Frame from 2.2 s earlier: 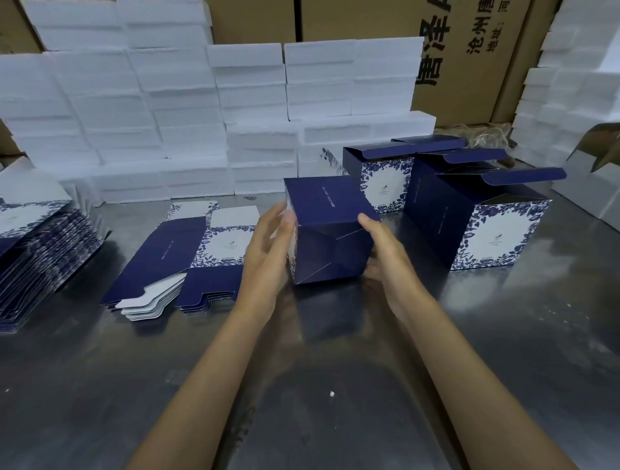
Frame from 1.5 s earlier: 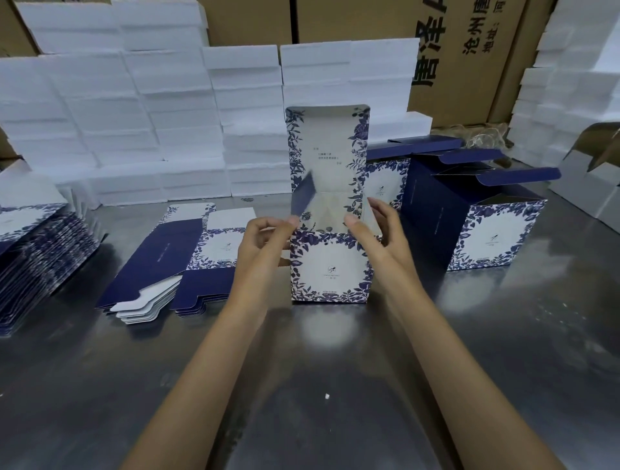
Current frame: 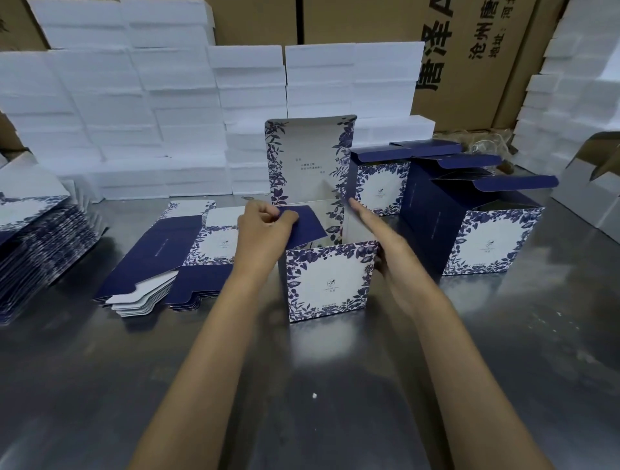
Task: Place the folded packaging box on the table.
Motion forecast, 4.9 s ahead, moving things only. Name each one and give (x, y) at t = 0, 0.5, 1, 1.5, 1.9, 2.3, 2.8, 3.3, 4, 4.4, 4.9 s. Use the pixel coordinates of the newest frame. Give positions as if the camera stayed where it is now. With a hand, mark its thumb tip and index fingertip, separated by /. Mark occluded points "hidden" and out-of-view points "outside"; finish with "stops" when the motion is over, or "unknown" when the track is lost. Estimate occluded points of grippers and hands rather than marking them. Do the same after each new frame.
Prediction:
navy floral packaging box: (327, 264) (320, 270) (320, 274) (321, 273) (323, 274) (323, 275) (328, 278) (328, 279) (331, 269) stops
left hand: (292, 211)/(282, 213) (288, 223)/(291, 213) (286, 230)/(291, 216) (289, 230)/(281, 209) (288, 228)/(284, 204) (288, 225)/(288, 217) (312, 212)/(317, 217) (293, 214)/(291, 222) (294, 186)/(295, 192) (327, 262)/(323, 248) (315, 260)/(318, 245)
right hand: (359, 210)/(345, 198) (347, 233)/(350, 258) (349, 225)/(382, 239) (346, 214)/(375, 232) (362, 212)/(350, 197) (361, 218)/(341, 212) (328, 213)/(324, 222) (340, 216)/(348, 217) (333, 263)/(332, 243) (335, 264)/(336, 249) (344, 260)/(342, 244)

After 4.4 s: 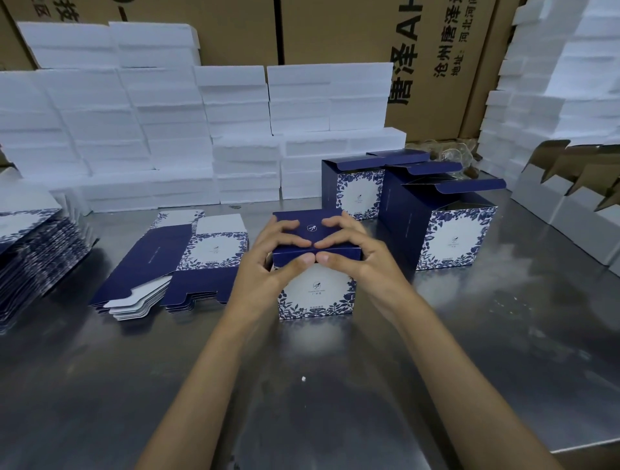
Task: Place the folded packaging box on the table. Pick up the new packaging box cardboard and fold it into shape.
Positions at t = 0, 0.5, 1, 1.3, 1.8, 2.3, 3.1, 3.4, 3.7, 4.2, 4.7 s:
navy floral packaging box: (316, 265) (316, 264) (350, 238) (363, 211) (362, 196) (360, 202) stops
navy floral packaging box: (183, 257) (183, 257) (183, 257) (183, 257) (183, 257) (183, 257) (180, 242) (208, 207) (281, 232) (290, 226) (287, 238)
left hand: (311, 258)/(307, 246) (300, 258)/(303, 243) (334, 236)/(342, 223) (349, 213)/(359, 196) (341, 205)/(352, 176) (235, 238)/(234, 218) (134, 246)/(123, 241) (168, 202)/(153, 193) (269, 238)/(260, 219) (248, 238)/(217, 218) (241, 233)/(241, 227)
right hand: (318, 260)/(319, 247) (326, 256)/(324, 242) (350, 253)/(355, 222) (359, 221)/(371, 191) (361, 214)/(367, 175) (279, 273)/(293, 250) (227, 243)/(236, 231) (256, 209)/(249, 216) (323, 216)/(296, 231) (334, 241)/(327, 228) (328, 244)/(325, 226)

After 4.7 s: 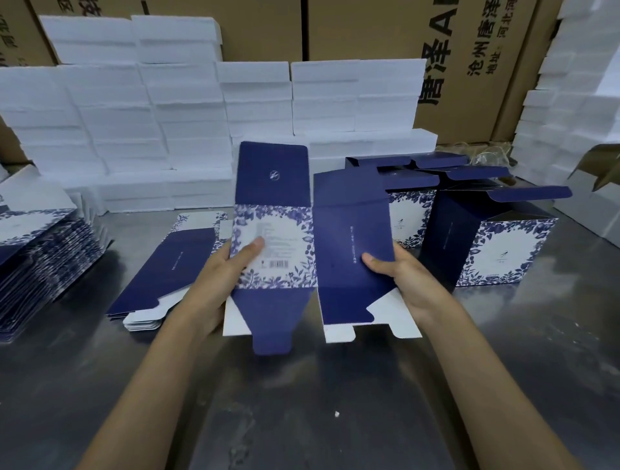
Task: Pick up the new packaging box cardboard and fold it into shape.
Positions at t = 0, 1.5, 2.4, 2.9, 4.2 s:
navy floral packaging box: (314, 247) (336, 238) (325, 248) (325, 248) (328, 253)
left hand: (265, 241)/(264, 233) (333, 279)/(324, 225) (313, 252)/(305, 227) (312, 251)/(306, 229) (319, 250)/(320, 233)
right hand: (360, 255)/(356, 235) (391, 227)/(367, 228) (351, 287)/(366, 289) (352, 275)/(374, 287) (339, 251)/(340, 238)

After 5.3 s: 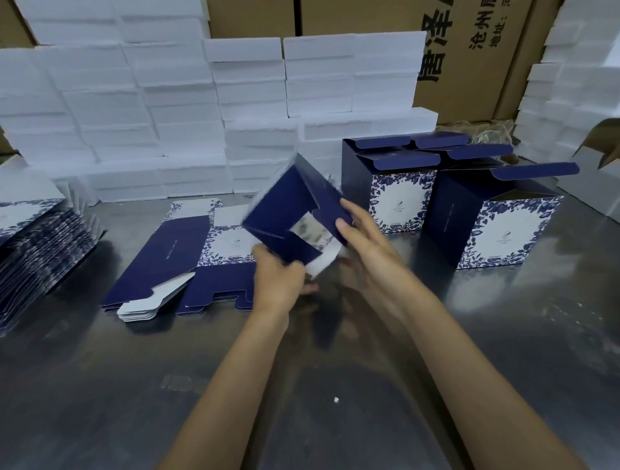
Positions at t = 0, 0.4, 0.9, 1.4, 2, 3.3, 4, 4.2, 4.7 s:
navy floral packaging box: (298, 213) (315, 231) (315, 233) (322, 236) (329, 232) (330, 235) (316, 233) (314, 228) (310, 201)
left hand: (297, 265)/(289, 245) (270, 239)/(270, 260) (300, 232)/(306, 212) (319, 233)/(324, 221) (335, 277)/(329, 248) (319, 258)/(298, 204) (308, 212)/(255, 205) (315, 216)/(256, 205) (336, 231)/(252, 187)
right hand: (333, 222)/(333, 202) (331, 237)/(329, 208) (337, 249)/(331, 214) (329, 236)/(329, 221) (340, 233)/(352, 191) (335, 243)/(349, 229) (336, 245)/(342, 228) (336, 244)/(343, 229) (364, 205)/(352, 201)

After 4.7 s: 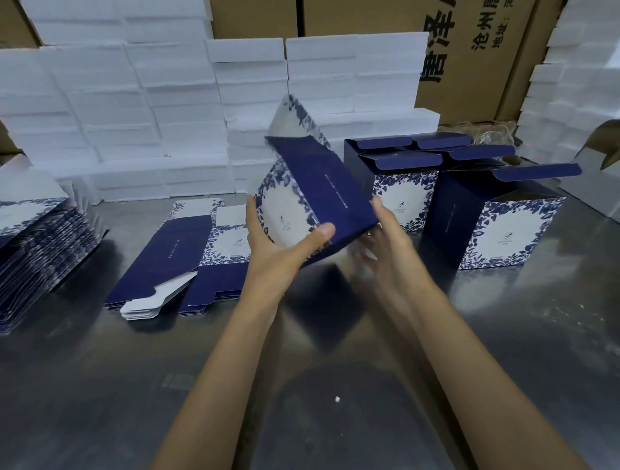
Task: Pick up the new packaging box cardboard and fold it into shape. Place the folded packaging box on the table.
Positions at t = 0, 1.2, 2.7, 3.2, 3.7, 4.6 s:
navy floral packaging box: (312, 202) (341, 251) (336, 262) (333, 270) stops
left hand: (338, 231)/(255, 187) (304, 218)/(286, 249) (301, 213)/(301, 197) (297, 218)/(299, 203) (297, 224)/(296, 215) (290, 210)/(289, 196)
right hand: (365, 205)/(353, 202) (354, 219)/(363, 188) (358, 224)/(357, 202) (365, 236)/(404, 242) (356, 211)/(390, 225) (393, 205)/(373, 197)

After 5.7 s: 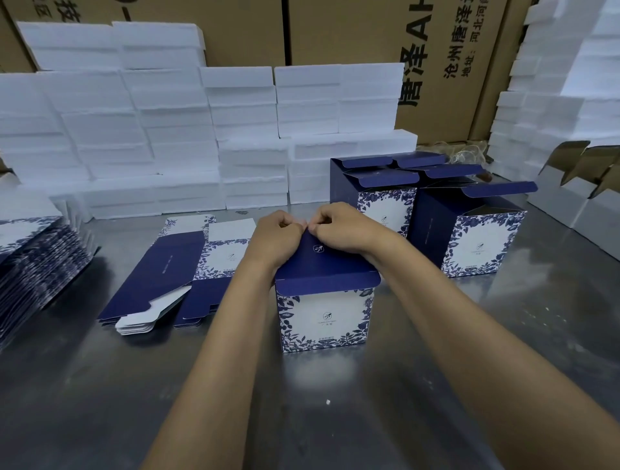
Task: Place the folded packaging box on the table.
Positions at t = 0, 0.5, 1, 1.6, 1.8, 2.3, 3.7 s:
navy floral packaging box: (325, 291) (326, 289) (329, 283) (333, 283) (332, 283) (338, 281) (405, 235)
left hand: (303, 220)/(302, 226) (291, 225)/(291, 228) (286, 218)/(292, 228) (330, 269)/(324, 264) (329, 271)/(327, 264) (318, 276)/(321, 260) (259, 268)/(266, 241)
right hand: (316, 227)/(314, 234) (332, 230)/(329, 226) (315, 251)/(314, 250) (335, 276)/(330, 260) (335, 272)/(331, 261) (369, 268)/(353, 256) (295, 289)/(303, 256)

